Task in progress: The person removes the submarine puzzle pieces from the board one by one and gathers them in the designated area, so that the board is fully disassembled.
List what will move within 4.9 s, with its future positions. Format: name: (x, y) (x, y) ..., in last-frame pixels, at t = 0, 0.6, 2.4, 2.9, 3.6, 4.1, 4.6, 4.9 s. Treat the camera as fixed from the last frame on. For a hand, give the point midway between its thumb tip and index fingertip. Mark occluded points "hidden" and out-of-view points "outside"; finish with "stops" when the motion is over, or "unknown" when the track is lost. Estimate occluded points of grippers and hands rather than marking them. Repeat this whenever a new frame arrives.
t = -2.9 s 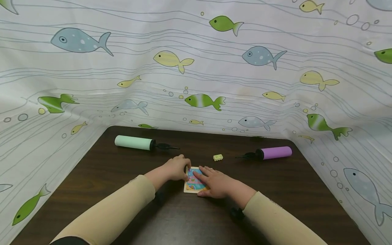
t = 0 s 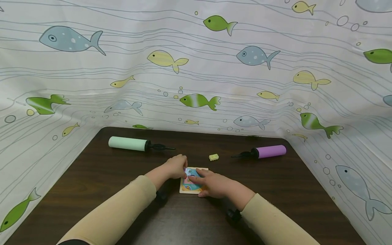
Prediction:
blue and pink corner puzzle piece: (187, 172) (184, 169) (121, 171) stops
left hand: (183, 174) (180, 166) (127, 171) (174, 173) (186, 175) stops

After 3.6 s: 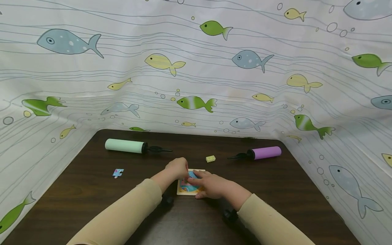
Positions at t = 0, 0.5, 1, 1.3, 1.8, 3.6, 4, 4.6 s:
blue edge puzzle piece: (192, 174) (192, 174) (192, 174) (192, 174) (190, 173) (135, 172) stops
left hand: (184, 177) (186, 178) (185, 178) (185, 179) (183, 175) (123, 173) (131, 170) (175, 172)

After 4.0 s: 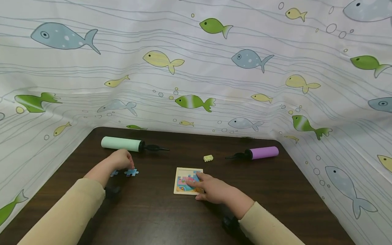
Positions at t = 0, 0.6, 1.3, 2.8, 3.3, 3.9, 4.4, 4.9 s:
light blue corner puzzle piece: (198, 173) (198, 173) (198, 173) (198, 175) (196, 175) (179, 169) (153, 170) (153, 174)
left hand: (127, 169) (172, 171) (191, 178) (191, 179) (191, 178) (172, 171) (145, 173) (144, 177)
right hand: (188, 192) (188, 192) (188, 192) (189, 201) stops

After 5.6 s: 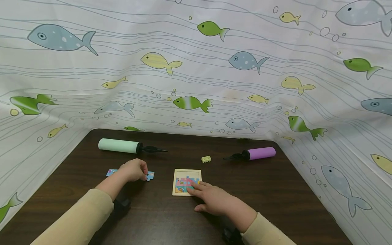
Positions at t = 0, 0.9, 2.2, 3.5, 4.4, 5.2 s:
pink and blue edge puzzle piece: (179, 182) (179, 182) (179, 182) (180, 181) (129, 183) (114, 187)
left hand: (141, 178) (156, 176) (174, 183) (174, 178) (122, 180) unknown

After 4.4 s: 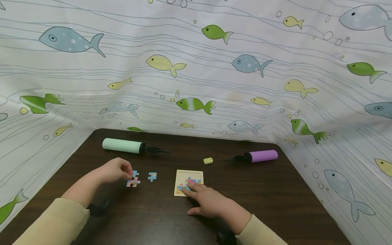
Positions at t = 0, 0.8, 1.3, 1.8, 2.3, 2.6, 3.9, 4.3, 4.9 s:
pink and blue edge puzzle piece: (133, 182) (119, 185) (109, 187) stops
right hand: (181, 203) (181, 203) (181, 203) (181, 202) (181, 202) (181, 202) (187, 204) (187, 204) (188, 211)

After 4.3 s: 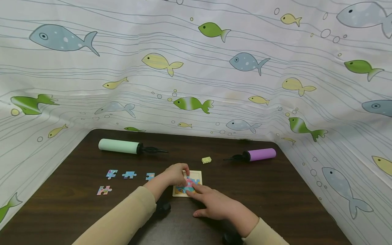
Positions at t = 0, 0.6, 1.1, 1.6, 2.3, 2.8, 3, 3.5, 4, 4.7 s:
pink interior puzzle piece: (189, 182) (188, 181) (174, 180) (135, 183) (125, 189) stops
left hand: (184, 182) (184, 179) (169, 175) (131, 179) (119, 184) (125, 180) (137, 178) (177, 177) (189, 182) (189, 183)

